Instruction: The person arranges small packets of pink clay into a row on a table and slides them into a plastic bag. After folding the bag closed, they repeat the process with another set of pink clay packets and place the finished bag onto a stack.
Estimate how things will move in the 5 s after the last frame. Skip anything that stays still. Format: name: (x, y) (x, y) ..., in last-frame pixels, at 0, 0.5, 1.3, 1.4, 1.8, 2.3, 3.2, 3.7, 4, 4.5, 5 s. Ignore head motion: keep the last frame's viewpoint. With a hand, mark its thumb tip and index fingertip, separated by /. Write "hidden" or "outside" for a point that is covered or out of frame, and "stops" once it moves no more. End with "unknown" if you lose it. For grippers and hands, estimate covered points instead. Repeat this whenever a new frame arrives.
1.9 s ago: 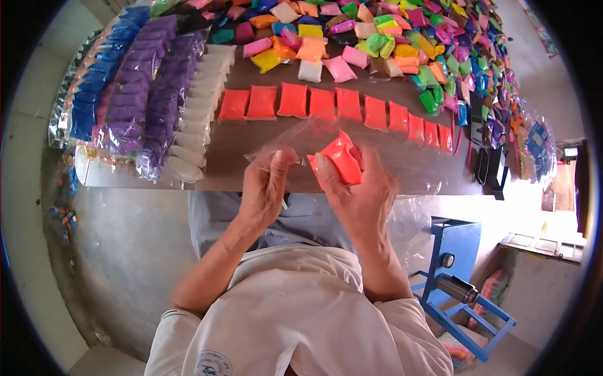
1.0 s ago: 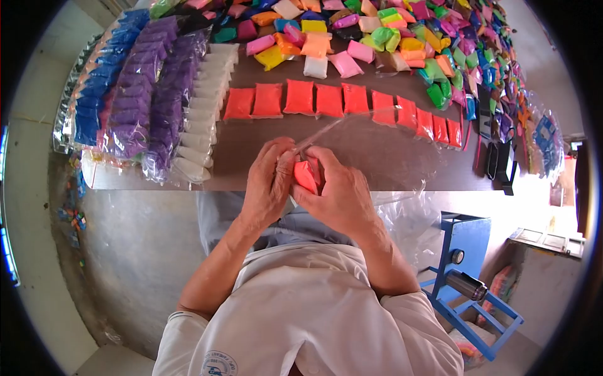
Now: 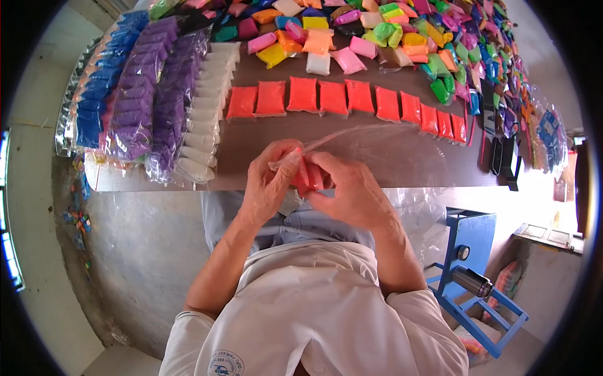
clear plastic bag: (367, 155) (376, 169) (370, 180) (365, 181) (368, 171) (370, 167) (368, 161) stops
pair of pink clay packets: (306, 175) (297, 174) (296, 179) (297, 178) (291, 178) (292, 175) stops
pink clay packet: (459, 129) (459, 129) (459, 129) (459, 129) (459, 129) (459, 129) (459, 129) (452, 125) (449, 125) (458, 112) (449, 100)
pink clay packet: (445, 125) (445, 125) (445, 125) (445, 125) (445, 125) (445, 125) (445, 125) (443, 124) (442, 125) (447, 111) (443, 101)
left hand: (294, 155)/(301, 149) (284, 151)/(302, 148) (279, 160)/(292, 152) (279, 158)/(293, 150) (281, 160)/(293, 148) (306, 172)/(300, 147) (298, 168)/(301, 150) stops
right hand: (309, 193)/(308, 163) (302, 188)/(303, 154) (303, 190)/(304, 160) (308, 187)/(309, 154) (299, 198)/(297, 154) (303, 187)/(303, 164) (468, 144)/(471, 125) (457, 135)/(460, 115) (445, 139)/(449, 111) (452, 121)/(456, 104) (443, 105)/(454, 86)

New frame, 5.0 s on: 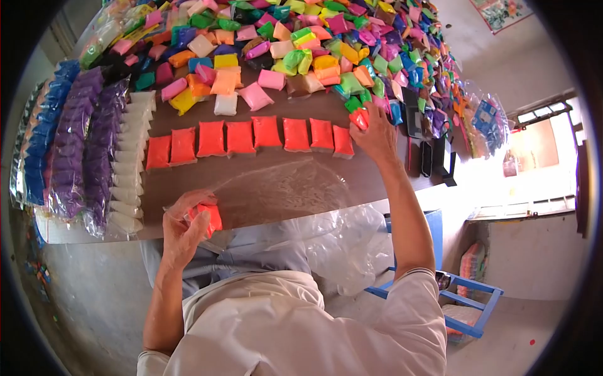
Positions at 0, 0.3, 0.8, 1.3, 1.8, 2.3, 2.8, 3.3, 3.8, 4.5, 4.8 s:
clear plastic bag: (275, 193) (270, 194) (246, 193) (262, 178) (265, 179) (260, 175) (270, 184) stops
pink clay packet: (363, 118) (403, 134) (260, 214) (234, 213) (230, 213) (226, 211) (225, 214) (233, 214) (252, 210) stops
pink clay packet: (357, 119) (392, 134) (249, 219) (222, 208) (220, 213) (215, 211) stops
pink clay packet: (343, 141) (343, 141) (343, 141) (343, 141) (343, 141) (343, 141) (343, 141) (343, 141) (342, 142) (390, 176) (350, 206)
left hand: (209, 212)/(212, 201) (208, 212)/(212, 202) (205, 210)/(209, 200) (200, 204)/(204, 193) (199, 204)/(204, 193) (204, 203)/(205, 191) (197, 202)/(204, 194) stops
right hand: (358, 123)/(367, 102) (399, 133)/(410, 123) (249, 227)/(256, 202) (230, 230)/(232, 182) (226, 230)/(218, 194) (222, 218)/(217, 192) (238, 225)/(231, 192) (258, 246)/(248, 218) (347, 157)/(348, 133) (395, 181)/(387, 162) (371, 206)/(344, 198)

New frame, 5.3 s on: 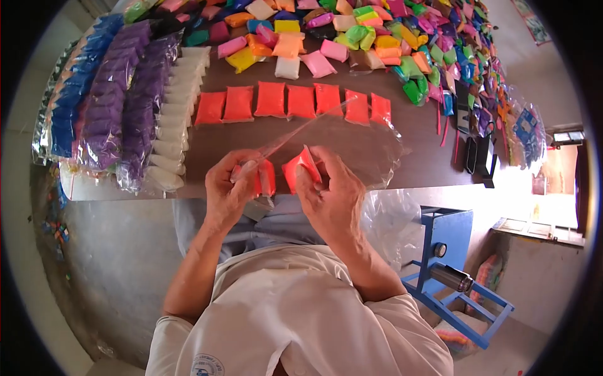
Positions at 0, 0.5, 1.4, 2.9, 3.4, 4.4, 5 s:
clear plastic bag: (334, 146) (332, 148) (332, 152) (316, 140) stops
pink clay packet: (312, 175) (313, 173) (309, 177) (289, 166) stops
pink clay packet: (268, 178) (266, 178) (267, 179) (264, 169) stops
pink clay packet: (301, 171) (285, 179) (284, 180) (273, 169) stops
pink clay packet: (381, 109) (381, 109) (381, 109) (381, 109) (383, 108) (365, 108) (386, 100)
pink clay packet: (357, 107) (357, 107) (357, 107) (357, 107) (357, 107) (353, 107) (373, 109)
left hand: (253, 162)/(260, 158) (254, 162)/(257, 157) (252, 161)/(259, 158) (241, 152)/(250, 146) stops
right hand: (300, 169)/(313, 149) (283, 199)/(293, 160) (294, 208)/(323, 153) (346, 194)/(348, 166) (379, 124)/(383, 100) (361, 124)/(359, 92) (382, 116)/(384, 94)

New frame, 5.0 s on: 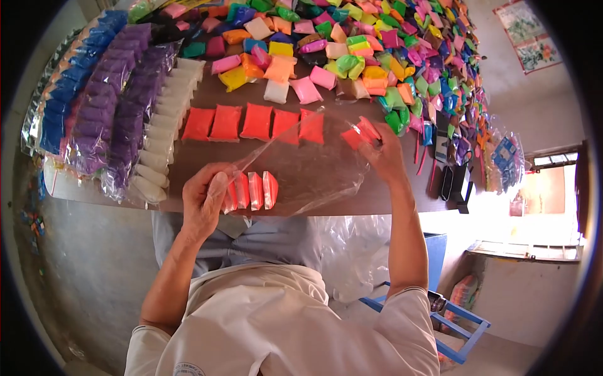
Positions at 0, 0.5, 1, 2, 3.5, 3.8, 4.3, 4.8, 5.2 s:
pink clay packet: (367, 130) (369, 131) (332, 201) (298, 186) stops
pink clay packet: (354, 137) (360, 134) (315, 203) (284, 186) (286, 191) stops
pink clay packet: (312, 126) (312, 126) (312, 126) (312, 126) (312, 126) (303, 122) (304, 129) (377, 148) (370, 144)
pink clay packet: (285, 127) (285, 127) (285, 127) (285, 127) (285, 127) (285, 127) (295, 131) (368, 152) (364, 147)
right hand: (362, 146)/(366, 124) (360, 138)/(369, 118) (321, 212)/(337, 174) (288, 210)/(296, 161) (317, 141)/(315, 110) (307, 142)/(307, 107) (299, 148)/(292, 118) (376, 149)/(370, 140) (361, 151)/(368, 130)

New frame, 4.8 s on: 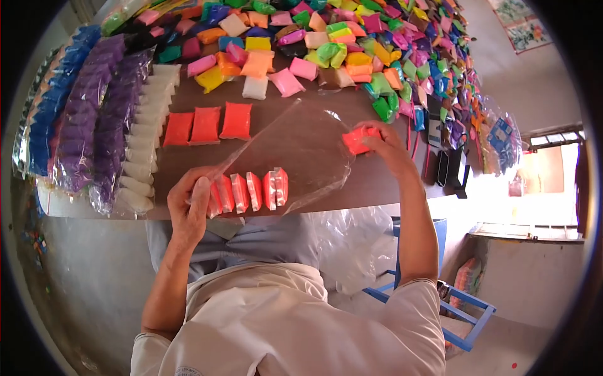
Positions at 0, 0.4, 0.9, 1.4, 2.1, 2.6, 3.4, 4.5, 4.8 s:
pink clay packet: (366, 137) (357, 134) (379, 149) (336, 186) (299, 179) (296, 179) (304, 171) (297, 183) (295, 186)
pink clay packet: (356, 142) (351, 138) (369, 152) (324, 187) (292, 183) stops
right hand: (364, 139)/(357, 130) (348, 142)/(355, 119) (370, 151)/(373, 137) (325, 190)/(343, 150) (311, 203)/(307, 157) (310, 190)/(293, 152) (315, 178)/(319, 146) (312, 192)/(302, 159) (317, 197)/(305, 160)

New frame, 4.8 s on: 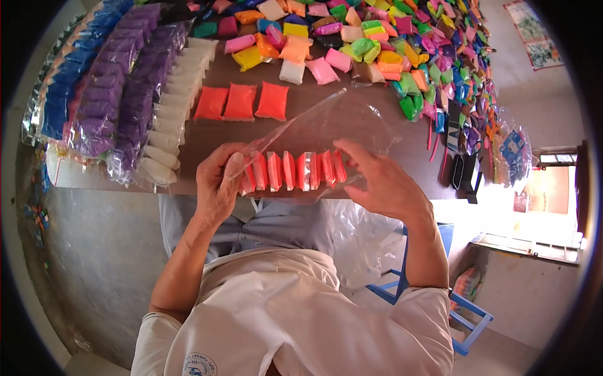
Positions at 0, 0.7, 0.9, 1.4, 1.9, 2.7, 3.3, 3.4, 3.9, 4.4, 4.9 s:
clear plastic bag: (318, 144) (312, 149) (298, 155) (290, 158) (290, 161) (288, 160) (291, 158) (291, 159) (291, 160) (313, 146) (317, 148)
pink clay packet: (339, 166) (335, 166) (333, 166) (325, 166) (324, 166) (325, 164) (329, 164) (328, 164) (329, 162) (337, 163) (339, 165)
pink clay packet: (328, 167) (326, 168) (323, 169) (316, 169) (315, 169) (316, 169) (320, 168) (320, 168) (321, 167) (327, 167) (328, 168)
pink clay packet: (272, 102) (272, 102) (267, 102) (267, 106) (271, 104) (240, 106) (236, 91) (236, 85) (241, 83) (429, 129) (365, 161)
pink clay packet: (240, 102) (240, 102) (240, 102) (240, 102) (240, 102) (234, 110) (232, 94) (233, 89) (235, 86) (414, 135) (355, 160)
right hand: (350, 183)/(342, 145) (278, 86)/(278, 67) (275, 112)/(270, 87) (270, 117)/(264, 86) (276, 115)/(268, 90) (242, 121)/(235, 87) (240, 102)/(235, 75) (240, 99)/(238, 73) (237, 94)/(237, 69) (426, 123)/(427, 88) (358, 158)/(377, 137)

